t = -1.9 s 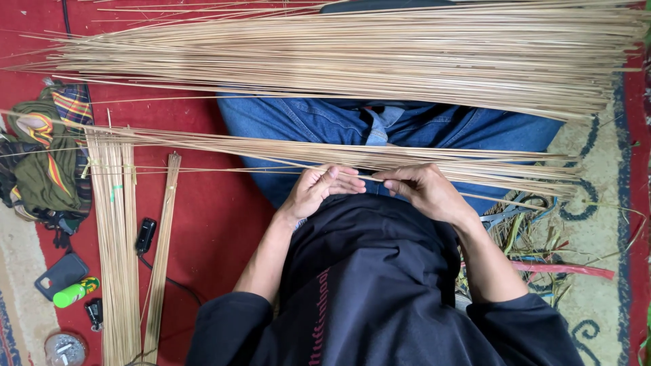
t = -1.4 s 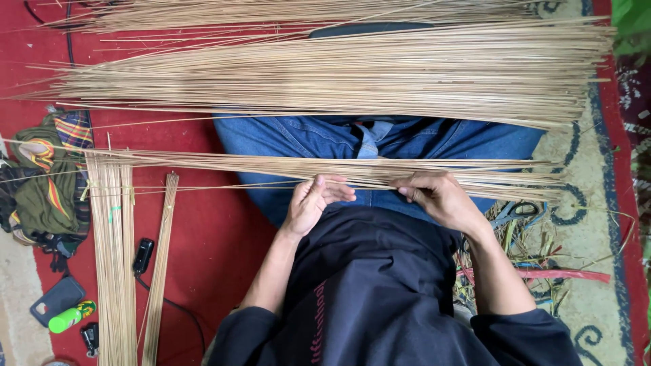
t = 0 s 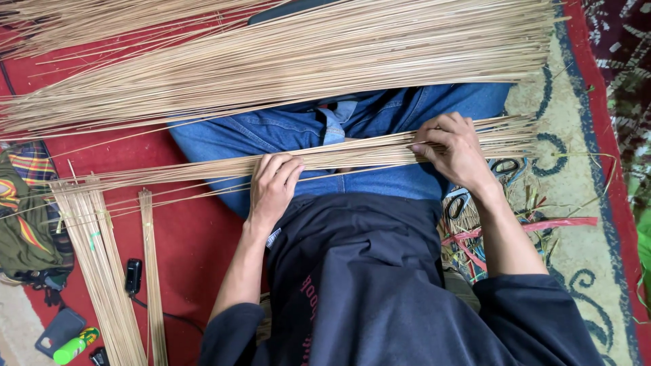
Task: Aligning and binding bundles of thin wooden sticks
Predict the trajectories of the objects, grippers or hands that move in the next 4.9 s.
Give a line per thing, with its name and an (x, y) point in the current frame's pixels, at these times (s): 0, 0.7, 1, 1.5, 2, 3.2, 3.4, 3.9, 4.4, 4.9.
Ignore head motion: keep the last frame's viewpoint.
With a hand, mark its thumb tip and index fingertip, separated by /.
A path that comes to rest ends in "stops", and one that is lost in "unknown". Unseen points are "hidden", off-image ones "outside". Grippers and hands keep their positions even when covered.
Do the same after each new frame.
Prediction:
small bundle of thin wooden sticks: (310, 160) (308, 161) (310, 161) (311, 163) (318, 162) (338, 159) (340, 158) (343, 158) (345, 159) (340, 160)
left hand: (304, 165)/(303, 162) (303, 172)/(303, 168) (301, 165)/(301, 161) (336, 179)/(328, 152) (417, 180)/(432, 149) (436, 175)/(450, 150) (438, 175)/(451, 150) (437, 175)/(451, 150) (436, 175)/(450, 149) (436, 170)/(449, 149)
right hand: (412, 151)/(418, 147) (419, 148)/(421, 145) (422, 148)/(422, 146) (421, 153)/(430, 137) (544, 127)/(554, 122) (514, 132)/(530, 127) (518, 132)/(532, 126) (521, 132)/(536, 126) (527, 128)/(543, 120) (548, 130)/(535, 114)

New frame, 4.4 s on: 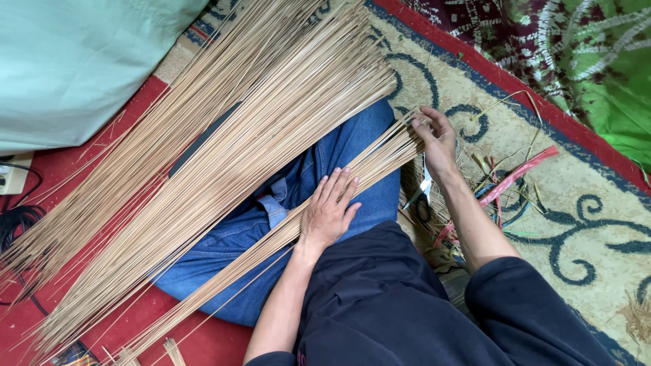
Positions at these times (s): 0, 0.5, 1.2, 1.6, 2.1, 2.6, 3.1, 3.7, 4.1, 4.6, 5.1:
right hand: (416, 121)/(426, 107) (432, 114)/(417, 107) (440, 110)/(428, 100) (421, 140)/(428, 124) (425, 146)/(428, 125) (429, 150)/(431, 128) (421, 133)/(427, 125) (422, 129)/(430, 124) stops

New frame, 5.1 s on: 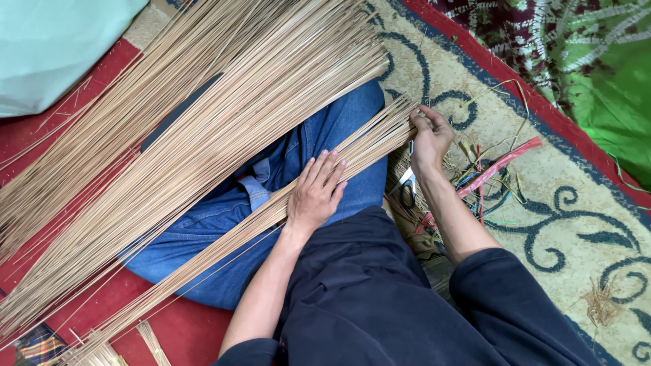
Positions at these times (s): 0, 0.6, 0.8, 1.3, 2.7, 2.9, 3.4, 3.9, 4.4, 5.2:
small bundle of thin wooden sticks: (262, 219) (262, 219) (262, 218) (262, 220) (264, 217) (264, 217) (264, 217) (262, 215) (262, 216) (232, 236)
left hand: (347, 181)/(345, 161) (347, 182)/(345, 161) (347, 182)/(345, 163) (347, 182)/(342, 164) (347, 180)/(342, 161) (348, 181)/(342, 162) (346, 181)/(341, 162) (346, 180)/(341, 161) (345, 180)/(340, 162) (323, 204)/(309, 171)
right hand: (413, 113)/(421, 105) (404, 111)/(421, 98) (404, 111)/(420, 99) (398, 113)/(416, 98) (401, 109)/(414, 94) (399, 107)/(424, 78) (406, 107)/(412, 83) (398, 116)/(402, 90) (432, 100)/(409, 92) (327, 146)/(327, 105)

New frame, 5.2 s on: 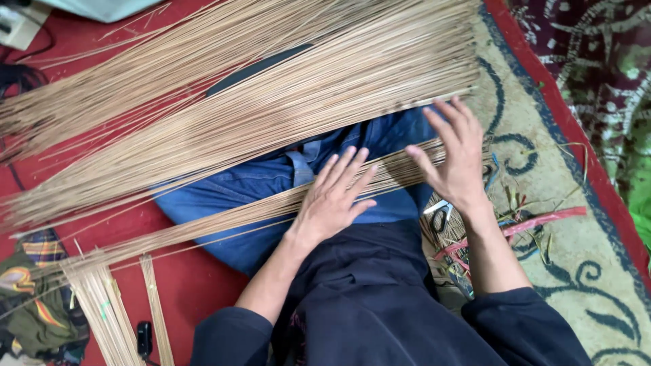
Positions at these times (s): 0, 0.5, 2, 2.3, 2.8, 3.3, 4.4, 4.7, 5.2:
small bundle of thin wooden sticks: (280, 204) (264, 213) (288, 191) stops
single thin wooden stick: hidden hidden (231, 180) (271, 193) (290, 209) (289, 225) (287, 219) (290, 227) (285, 221)
left hand: (377, 202)/(377, 166) (264, 227)/(256, 205) (222, 189)/(220, 183) (260, 200)/(265, 193) (240, 223)/(250, 216) (211, 253)/(221, 251) (163, 274)/(170, 268) (182, 282)/(188, 280) (162, 281)/(169, 276)
right hand: (405, 149)/(423, 109) (327, 212)/(321, 189) (322, 160)/(326, 150) (324, 179)/(312, 178) (332, 205)/(329, 203) (315, 221)/(317, 228) (304, 215)/(297, 219) (291, 229)/(280, 233) (307, 217)/(299, 218)

